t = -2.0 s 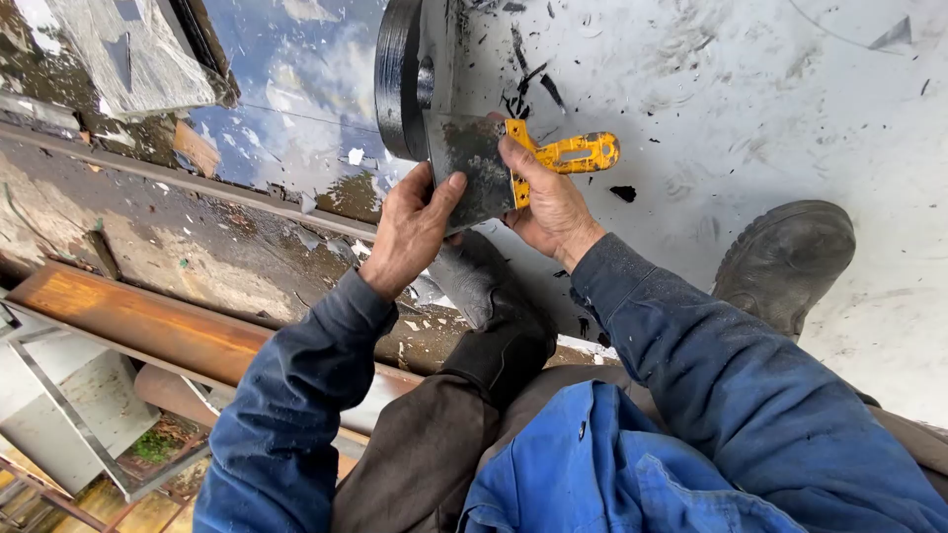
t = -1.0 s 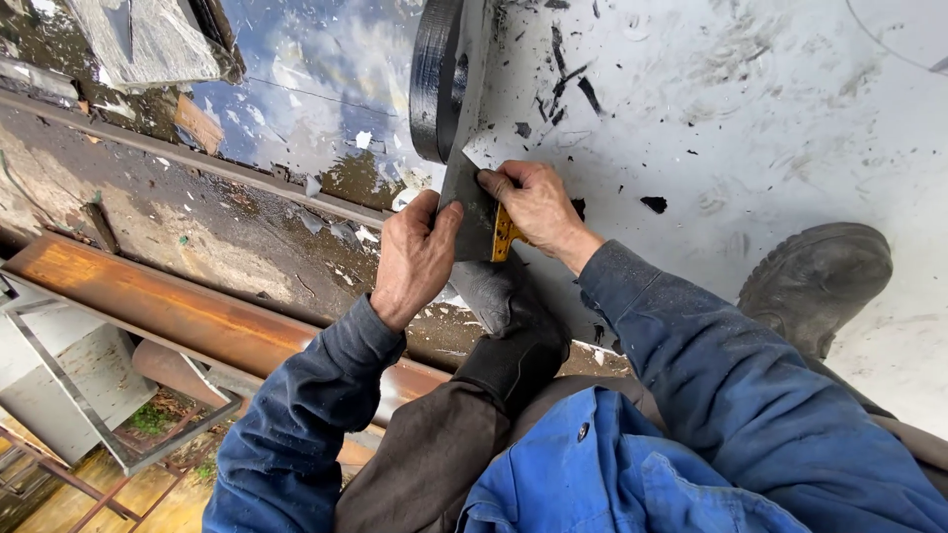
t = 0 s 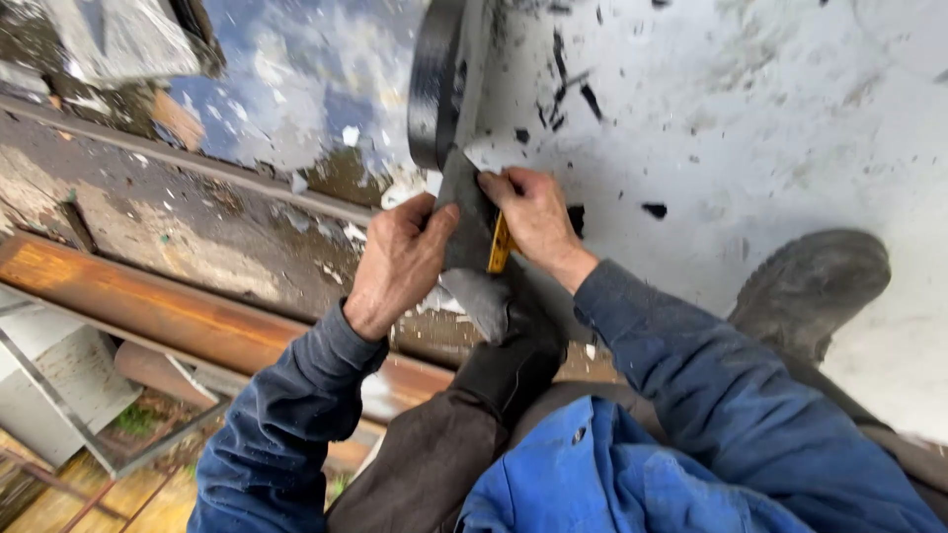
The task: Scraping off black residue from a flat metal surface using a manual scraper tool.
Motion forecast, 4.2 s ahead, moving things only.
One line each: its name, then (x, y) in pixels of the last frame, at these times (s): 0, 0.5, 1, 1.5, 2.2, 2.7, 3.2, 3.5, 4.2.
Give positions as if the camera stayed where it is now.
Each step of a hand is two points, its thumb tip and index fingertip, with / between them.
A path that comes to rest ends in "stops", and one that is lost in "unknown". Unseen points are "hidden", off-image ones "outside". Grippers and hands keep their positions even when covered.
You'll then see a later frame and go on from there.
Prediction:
wide metal scraper with yellow handle: (478, 224) (477, 227) (482, 203) (487, 205) (484, 210) (478, 205) (469, 195) stops
left hand: (453, 210)/(439, 231) (451, 212)/(442, 230) (454, 186)/(449, 205) (456, 177)/(435, 202) (457, 189)/(444, 207) (451, 192)/(439, 220) (444, 186)/(422, 219) stops
right hand: (484, 176)/(487, 198) (491, 170)/(506, 186) (485, 152)/(490, 177) (496, 142)/(506, 168) (494, 149)/(506, 171) (490, 158)/(505, 185) (485, 152)/(498, 175) (487, 153)/(498, 175) (479, 145)/(492, 165)

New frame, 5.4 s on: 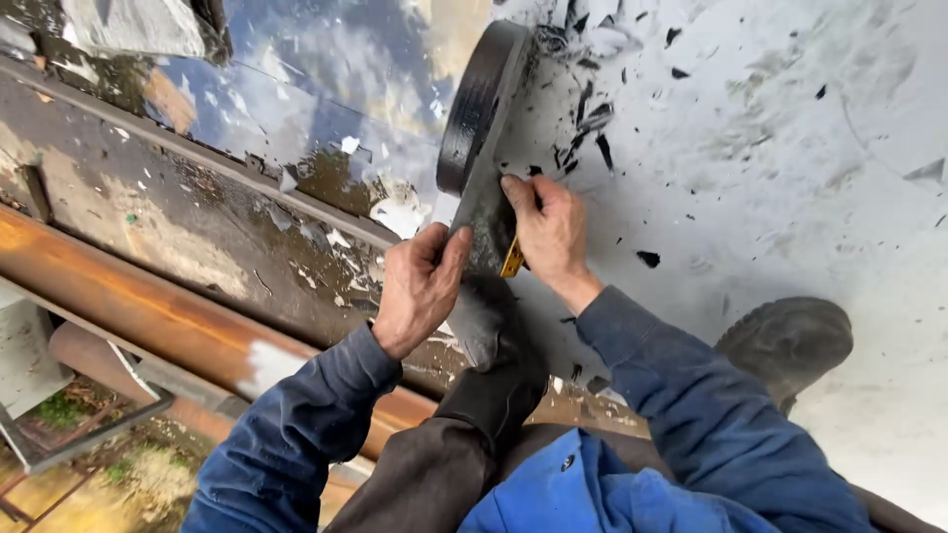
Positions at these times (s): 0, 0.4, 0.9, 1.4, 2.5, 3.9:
wide metal scraper with yellow handle: (492, 227) (487, 221) (481, 211) (484, 206) (479, 217) (486, 200)
left hand: (465, 230)/(441, 261) (458, 228)/(438, 259) (455, 217)/(439, 247) (457, 214)/(434, 244) (453, 223)/(433, 253) (461, 178)/(442, 201)
right hand: (507, 180)/(522, 200) (506, 172)/(519, 200) (503, 160)/(518, 183) (505, 156)/(521, 182) (497, 169)/(511, 198) (510, 168)/(502, 186)

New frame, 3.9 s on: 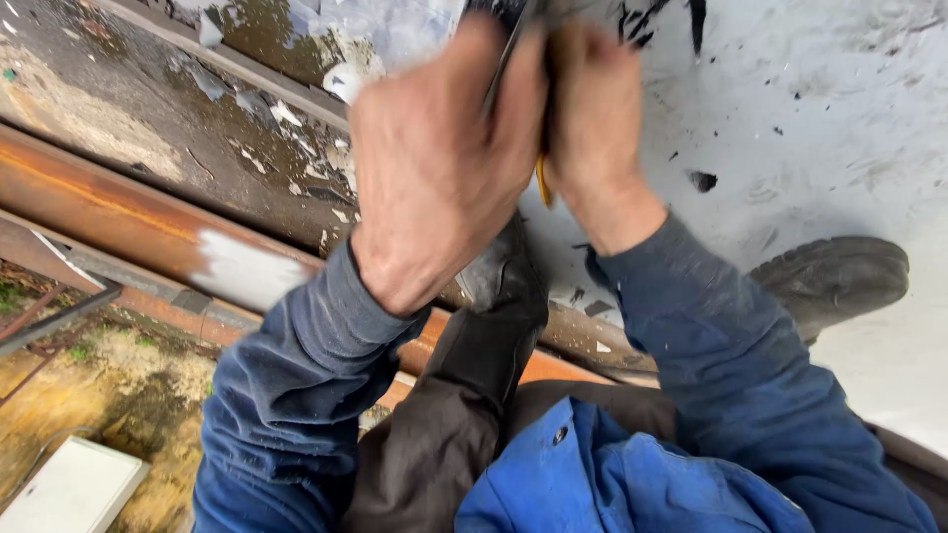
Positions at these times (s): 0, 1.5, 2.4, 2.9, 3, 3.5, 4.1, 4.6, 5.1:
wide metal scraper with yellow handle: (539, 89) (522, 135) (529, 101) (523, 137) (525, 133) (508, 192) (518, 188) (528, 147) (531, 76)
left hand: (531, 46)/(489, 90) (469, 195)/(459, 193) (518, 124)/(511, 124) (511, 169)/(497, 182) (516, 166)/(511, 156) (499, 225)/(492, 186) (510, 225)/(491, 185) (520, 173)/(507, 144) (518, 96)/(503, 81)
right hand: (566, 34)/(547, 65) (552, 42)/(564, 98) (562, 42)/(533, 82) (554, 65)/(529, 104) (557, 67)/(523, 102) (527, 157)/(503, 169) (545, 128)/(513, 138) (549, 89)/(524, 121) outside/(548, 41)

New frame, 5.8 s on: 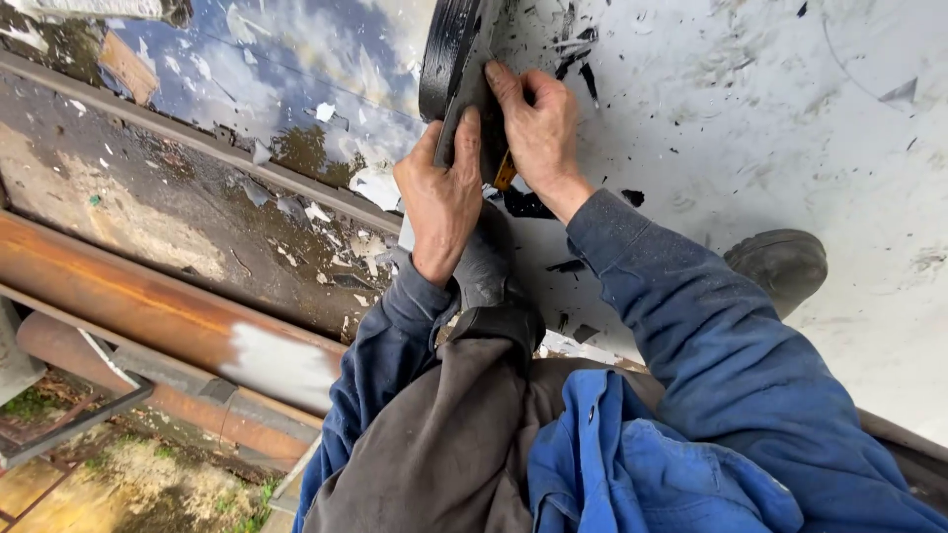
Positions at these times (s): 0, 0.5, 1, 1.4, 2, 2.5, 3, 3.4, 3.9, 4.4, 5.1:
wide metal scraper with yellow handle: (487, 118) (490, 107) (495, 113) (495, 103) (493, 151) (496, 134) (489, 111) (489, 104) (498, 107) (496, 160) (488, 157)
left hand: (472, 117)/(467, 125) (471, 107)/(474, 113) (484, 131)/(491, 148) (478, 109)/(477, 132) (512, 179)/(503, 188) (510, 151)/(508, 143) (508, 127)/(508, 148) (498, 122)/(501, 131) (514, 125)/(515, 119) (511, 185)/(512, 190) (500, 174)/(508, 176)
right hand: (494, 68)/(506, 106) (498, 49)/(520, 84) (504, 48)/(535, 87) (505, 32)/(496, 72) (510, 94)/(506, 138) (508, 79)/(498, 94) (510, 54)/(488, 87) (507, 55)/(496, 83) (519, 55)/(497, 70) (510, 110)/(501, 143) (499, 105)/(492, 131)

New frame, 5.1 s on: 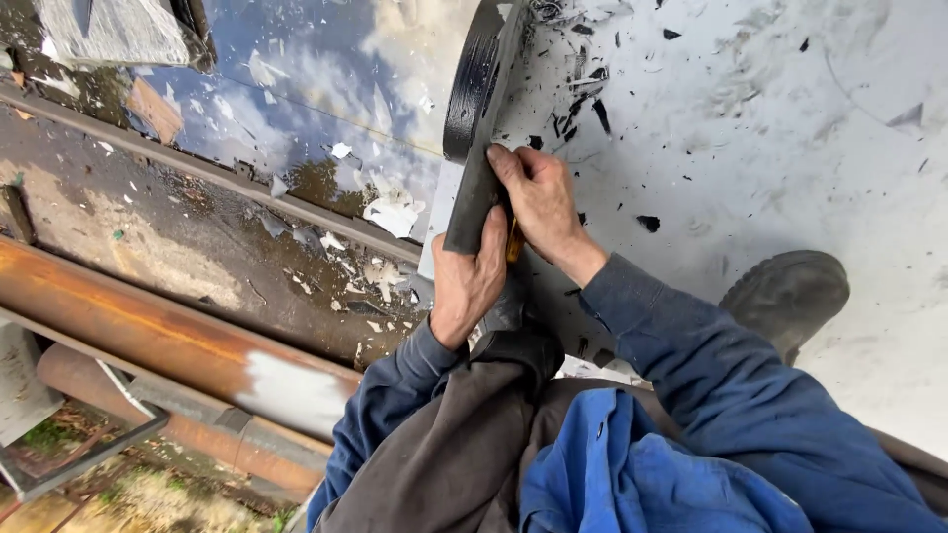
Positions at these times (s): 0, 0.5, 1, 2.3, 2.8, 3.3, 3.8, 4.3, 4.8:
wide metal scraper with yellow handle: (486, 197) (481, 242) (481, 202) (453, 189) (484, 225) (482, 219) (481, 201) (481, 200) (492, 222)
left hand: (496, 212)/(504, 213) (496, 262)/(501, 273) (498, 219)/(506, 236) (462, 215)/(465, 200) (498, 254)/(503, 275) (496, 242)/(499, 236) (491, 220)/(492, 206) (499, 222)/(508, 234) (492, 271)/(488, 256)
right hand: (494, 151)/(490, 174) (491, 200)/(515, 228) (490, 159)/(499, 194) (469, 126)/(485, 151) (492, 181)/(511, 211) (491, 176)/(516, 200) (489, 159)/(512, 181) (485, 155)/(510, 175) (497, 207)/(509, 220)

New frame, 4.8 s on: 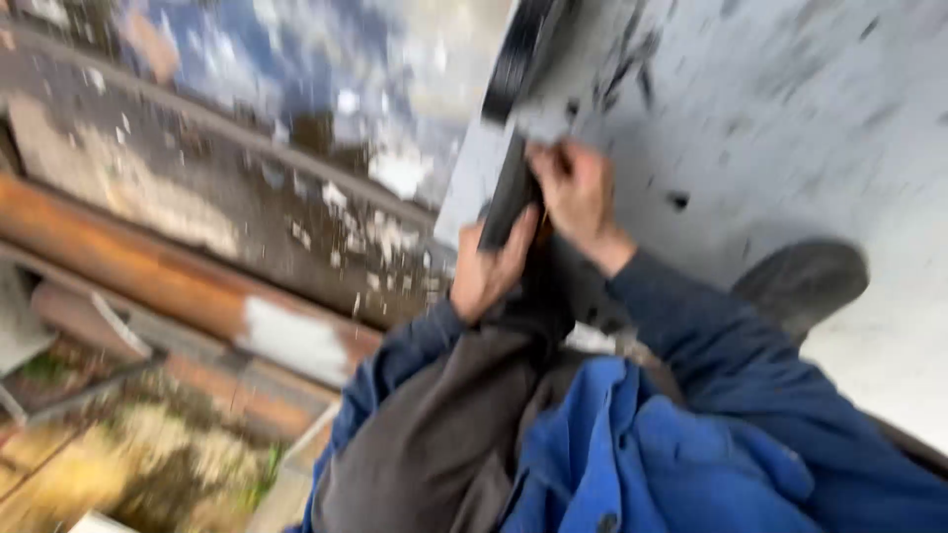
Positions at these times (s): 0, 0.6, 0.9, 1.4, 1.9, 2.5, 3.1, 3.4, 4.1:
wide metal scraper with yellow handle: (518, 192) (484, 140) (516, 203) (509, 186) (516, 182) (517, 175) (516, 120) (515, 201) (510, 209)
left hand: (517, 241)/(512, 226) (499, 173)/(508, 190) (529, 223)/(528, 238) (522, 205)/(522, 222) (535, 203)/(534, 218) (535, 189)/(538, 198) (528, 152)/(535, 162) (528, 223)/(530, 235) (522, 227)/(522, 234)
right hand: (524, 177)/(534, 193) (493, 77)/(521, 109) (524, 156)/(534, 187) (520, 125)/(528, 160) (531, 125)/(527, 136) (526, 111)/(540, 130) (528, 71)/(534, 101) (529, 157)/(536, 187) (518, 164)/(536, 191)

